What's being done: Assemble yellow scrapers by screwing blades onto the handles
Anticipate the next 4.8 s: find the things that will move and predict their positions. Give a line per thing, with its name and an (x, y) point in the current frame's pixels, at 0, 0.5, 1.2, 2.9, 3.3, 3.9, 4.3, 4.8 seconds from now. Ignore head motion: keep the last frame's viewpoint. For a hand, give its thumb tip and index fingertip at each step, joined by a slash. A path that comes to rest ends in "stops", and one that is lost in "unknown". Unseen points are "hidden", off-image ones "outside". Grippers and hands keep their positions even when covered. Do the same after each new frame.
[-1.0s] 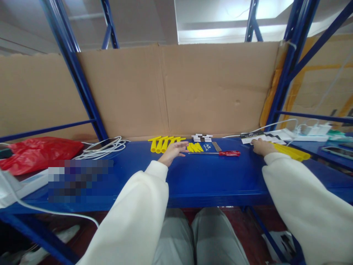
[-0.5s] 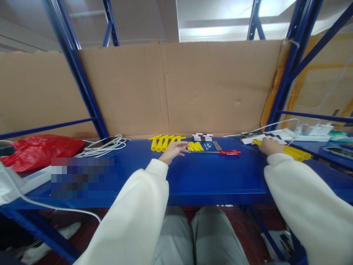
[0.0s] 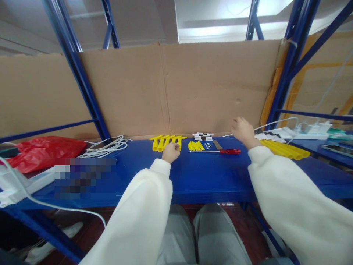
yellow scraper handle: (180, 142) (180, 144) (179, 144) (181, 144) (181, 148) (179, 150) stops
metal scraper blade: (217, 145) hidden hidden (217, 144) (211, 131) (197, 144) (195, 141) (194, 143)
left hand: (179, 150)/(183, 148) (183, 150)/(181, 142) (180, 148)/(181, 143) (181, 148)/(182, 139) (184, 148)/(186, 142) (183, 150)/(184, 146) (183, 149)/(185, 144) (185, 151)/(192, 142)
right hand: (232, 126)/(232, 121) (216, 139)/(214, 133) (215, 141)/(213, 135) (214, 144)/(220, 147) (211, 132)/(213, 135) (196, 147)/(200, 149) (196, 148)/(198, 148) (193, 150)/(197, 151)

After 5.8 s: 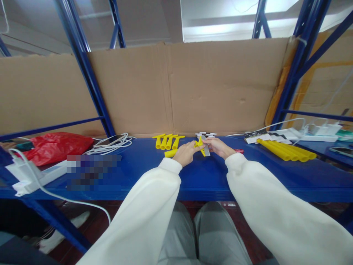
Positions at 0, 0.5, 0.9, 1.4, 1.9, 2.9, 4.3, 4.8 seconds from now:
metal scraper blade: (206, 147) (202, 144) (194, 146) (194, 146) (195, 147) (196, 148) hidden hidden
left hand: (191, 151)/(204, 146) (189, 150)/(200, 143) (185, 151)/(192, 144) (186, 151)/(192, 144) (186, 152)/(193, 144) (187, 153)/(193, 143) (189, 153)/(196, 142) (189, 151)/(195, 145)
right hand: (199, 141)/(203, 142) (201, 138)/(201, 141) (206, 145)/(206, 147) (205, 146)/(206, 145) (208, 144)/(209, 142) (203, 140)/(204, 139) (196, 146)/(200, 145) (199, 146)/(200, 145)

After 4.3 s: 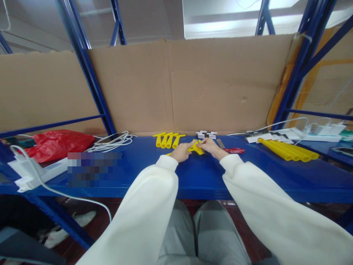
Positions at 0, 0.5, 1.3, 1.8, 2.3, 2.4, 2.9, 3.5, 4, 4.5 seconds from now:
small silver screw: hidden hidden hidden (211, 145) (206, 143) (205, 143) (199, 146) (199, 147) (201, 145) hidden
left hand: (190, 152)/(196, 141) (189, 150)/(195, 144) (193, 152)/(197, 147) (193, 153)/(197, 148) (193, 154)/(197, 149) (193, 154)/(197, 149) (194, 154)/(199, 151) (194, 155)/(200, 150) (194, 153)/(199, 148) (190, 149)/(195, 140)
right hand: (196, 145)/(201, 144) (200, 145)/(201, 144) (215, 142)/(211, 142) (211, 146)/(211, 147) unknown

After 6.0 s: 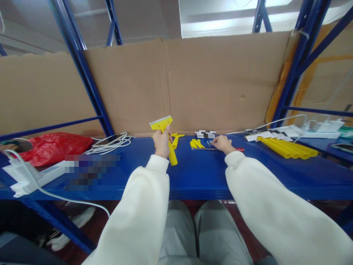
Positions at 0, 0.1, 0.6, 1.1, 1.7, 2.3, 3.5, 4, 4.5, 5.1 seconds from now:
yellow scraper handle: (168, 143) (170, 145) (180, 158) (182, 159) (182, 159) (182, 159) (178, 158) stops
small yellow clamp plate: (162, 124) (162, 126) (183, 141) (188, 144) (188, 143) (189, 142) (181, 141) stops
small silver screw: hidden hidden (211, 144) (212, 144) (196, 145) (196, 143) hidden hidden hidden hidden
left hand: (170, 124)/(167, 131) (170, 125)/(167, 131) (189, 143)/(187, 143) (193, 144)/(191, 147) (191, 147)/(191, 147) (193, 147)/(194, 147) (185, 147)/(183, 147) (184, 150)/(183, 148) unknown
right hand: (213, 143)/(211, 144) (213, 143)/(211, 144) (212, 144)/(210, 144) (213, 144)/(211, 145) (196, 146)/(197, 147) (194, 145)/(196, 145) (219, 142)/(222, 145) (219, 154)/(222, 151) (217, 153)/(219, 150) (216, 153)/(218, 150)

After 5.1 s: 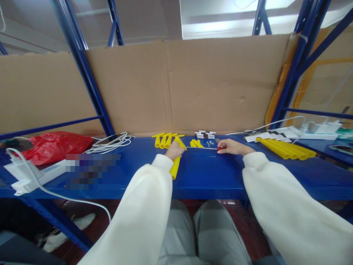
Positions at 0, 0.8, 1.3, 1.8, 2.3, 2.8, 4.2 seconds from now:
right hand: (215, 154)/(218, 150) (215, 153)/(218, 150) (217, 146)/(215, 146) (216, 142)/(215, 142) (215, 146)/(216, 143) (216, 145)/(216, 144) (214, 150)/(214, 149)

